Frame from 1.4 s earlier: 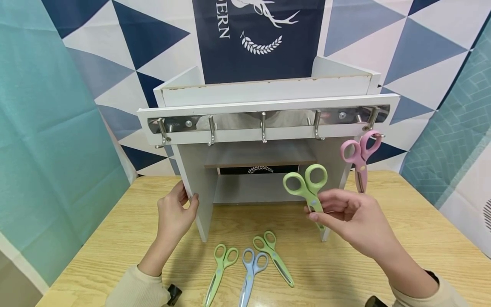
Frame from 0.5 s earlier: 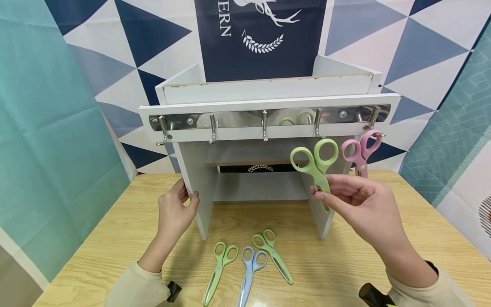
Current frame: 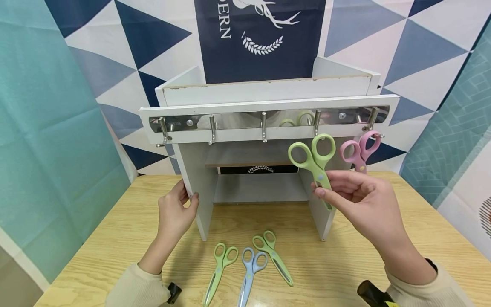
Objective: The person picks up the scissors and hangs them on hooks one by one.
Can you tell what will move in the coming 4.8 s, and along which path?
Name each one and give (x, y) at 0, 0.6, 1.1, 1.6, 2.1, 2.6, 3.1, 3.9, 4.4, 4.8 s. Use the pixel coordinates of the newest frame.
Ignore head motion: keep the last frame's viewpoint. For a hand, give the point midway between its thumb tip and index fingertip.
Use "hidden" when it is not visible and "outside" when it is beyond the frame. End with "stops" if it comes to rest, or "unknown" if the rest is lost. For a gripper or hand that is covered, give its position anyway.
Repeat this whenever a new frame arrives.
green scissors: (318, 168) (318, 164) (318, 161) (315, 160) (313, 159) stops
right hand: (326, 187) (325, 182) (325, 179) (323, 178) (320, 177) (319, 177) (315, 180) (306, 201) (294, 226) (287, 243)

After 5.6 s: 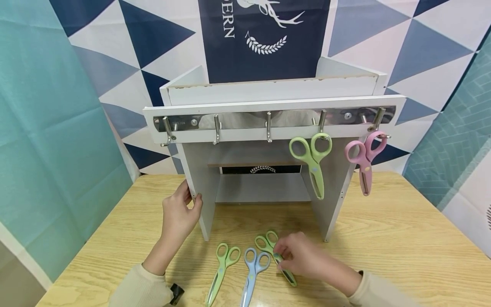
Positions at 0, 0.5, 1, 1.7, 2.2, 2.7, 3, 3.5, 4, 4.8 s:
green scissors: (275, 254) (275, 253) (285, 251) (294, 249) (292, 256) (292, 256) (292, 256) (293, 256) (294, 257) (291, 249)
right hand: (284, 263) (288, 262) (302, 260) (308, 257) (311, 261) (309, 262) (310, 262) (309, 261) (312, 260) (310, 257)

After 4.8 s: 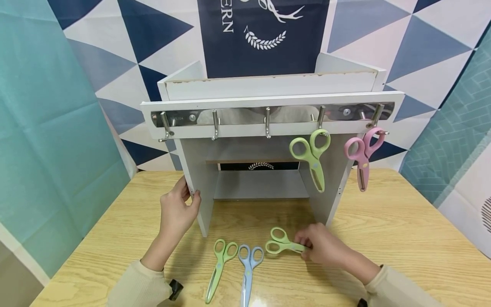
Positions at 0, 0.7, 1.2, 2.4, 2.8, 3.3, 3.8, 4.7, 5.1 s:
green scissors: (289, 245) (287, 236) (287, 233) (281, 222) (281, 219) (281, 217) (279, 216) (278, 215) (276, 213)
right hand: (308, 253) (300, 251) (299, 248) (292, 237) (292, 234) (292, 231) (291, 230) (289, 228) (287, 226)

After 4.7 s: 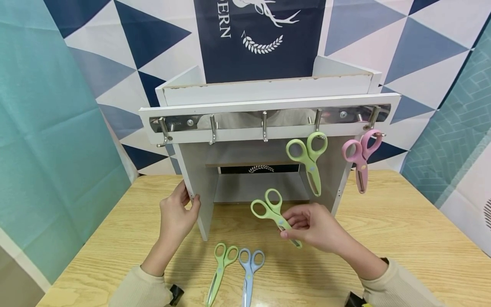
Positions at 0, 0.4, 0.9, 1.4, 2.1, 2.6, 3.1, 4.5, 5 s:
green scissors: (277, 217) (275, 216) (269, 212) (262, 201) (263, 188) (262, 184) (262, 177) (260, 164) (259, 164)
right hand: (288, 231) (286, 229) (279, 225) (273, 216) (275, 203) (274, 201) (273, 195) (268, 183) (266, 182)

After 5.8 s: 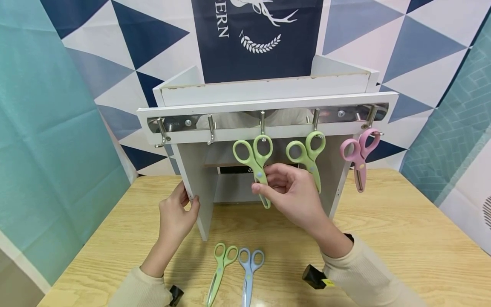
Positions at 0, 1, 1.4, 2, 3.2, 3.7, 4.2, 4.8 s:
blue scissors: (249, 273) (249, 273) (249, 273) (249, 276) (250, 277) (261, 271) (263, 270) (275, 269)
green scissors: (219, 269) (219, 269) (219, 269) (219, 269) (227, 265) (242, 257) (247, 255) (247, 255)
right hand: (263, 185) (269, 225) (261, 252) (248, 278) (253, 285) (267, 275) (268, 287) (279, 292)

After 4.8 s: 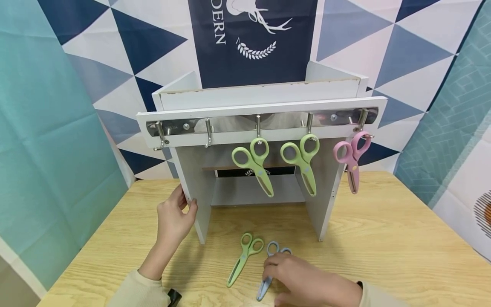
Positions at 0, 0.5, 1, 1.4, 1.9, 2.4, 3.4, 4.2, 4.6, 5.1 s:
blue scissors: (272, 269) (281, 265) (281, 266) (279, 264) (279, 269) (279, 269) (278, 269) (280, 269) (279, 266) (277, 258)
right hand: (276, 293) (288, 287) (284, 299) (295, 297) (298, 285) (294, 268) (295, 261) (298, 262) (297, 260) (296, 259)

